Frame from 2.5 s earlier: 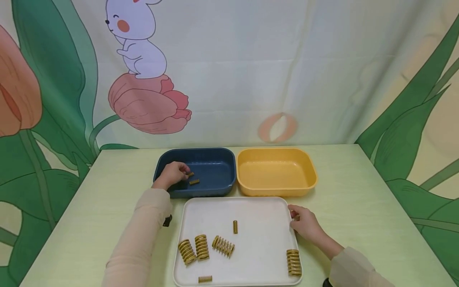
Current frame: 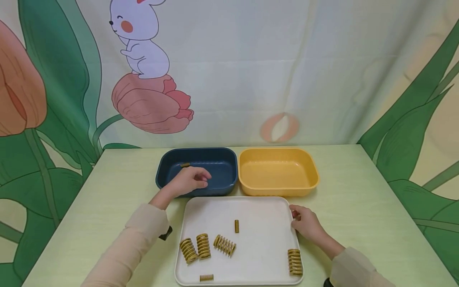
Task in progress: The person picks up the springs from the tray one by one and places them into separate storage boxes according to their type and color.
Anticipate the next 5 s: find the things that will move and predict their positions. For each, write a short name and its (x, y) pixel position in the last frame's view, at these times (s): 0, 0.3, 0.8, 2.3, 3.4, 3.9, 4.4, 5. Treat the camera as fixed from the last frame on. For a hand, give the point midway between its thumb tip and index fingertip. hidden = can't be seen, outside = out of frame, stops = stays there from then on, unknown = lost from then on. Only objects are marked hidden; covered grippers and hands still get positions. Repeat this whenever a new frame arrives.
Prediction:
left hand: (206, 177) (210, 181) (215, 187) (226, 205) (230, 213) (229, 215) (228, 218) (228, 219)

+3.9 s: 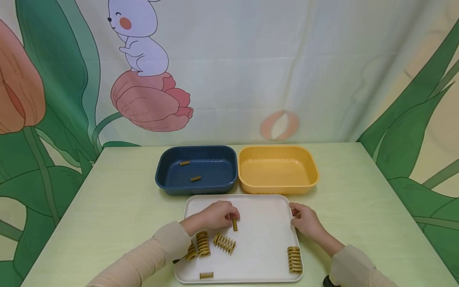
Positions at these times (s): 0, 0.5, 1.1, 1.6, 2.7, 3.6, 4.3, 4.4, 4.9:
small gold spring: (235, 224) (233, 225) (234, 225) (235, 220) (233, 205) (231, 191) (228, 184) (228, 183) (225, 178)
left hand: (229, 213) (227, 216) (228, 217) (228, 213) (226, 198) (225, 187) (223, 180) (223, 180) (220, 176)

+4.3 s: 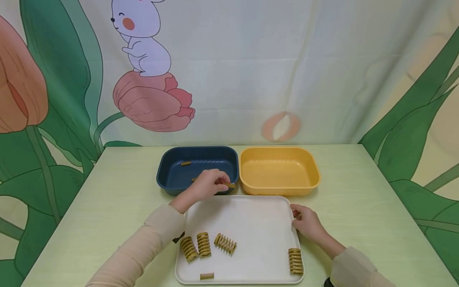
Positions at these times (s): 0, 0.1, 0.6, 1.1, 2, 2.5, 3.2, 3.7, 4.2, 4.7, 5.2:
small gold spring: (229, 185) (229, 184) (226, 179) (224, 177) (217, 174) (214, 173) (213, 172) (214, 175) (214, 177) stops
left hand: (224, 181) (224, 181) (221, 176) (220, 175) (213, 173) (210, 171) (210, 170) (211, 172) stops

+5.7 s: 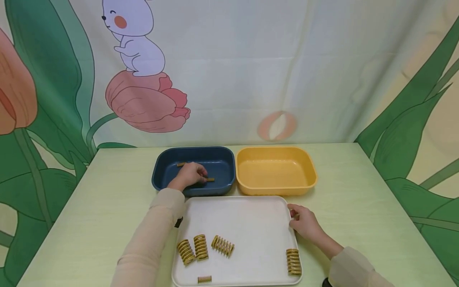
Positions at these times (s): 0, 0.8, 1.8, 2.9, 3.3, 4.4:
left hand: (204, 174) (202, 173) (204, 178) (200, 183) (198, 185) (192, 199)

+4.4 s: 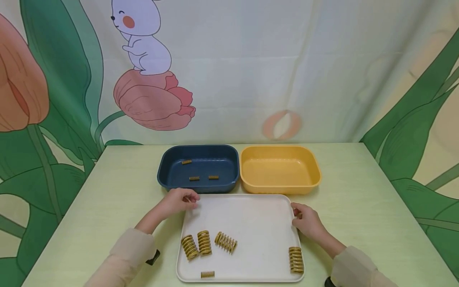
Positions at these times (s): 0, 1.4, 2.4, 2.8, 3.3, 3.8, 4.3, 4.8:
left hand: (196, 196) (189, 200) stops
right hand: (281, 204) (281, 205) (281, 205) (281, 205) (281, 204) (281, 206) (278, 211) (276, 216)

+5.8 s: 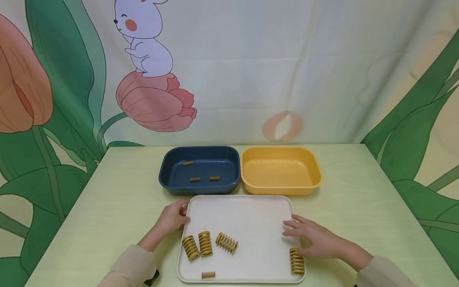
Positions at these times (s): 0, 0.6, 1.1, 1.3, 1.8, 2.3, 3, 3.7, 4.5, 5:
large gold spring: (297, 261) (297, 261) (297, 261) (296, 261) (292, 260) (292, 257) (291, 249) (290, 241) (291, 229) (291, 220)
right hand: (278, 232) (280, 240) (281, 245) (281, 245) (280, 243) (279, 242) (279, 236) (280, 231) (280, 220) (281, 213)

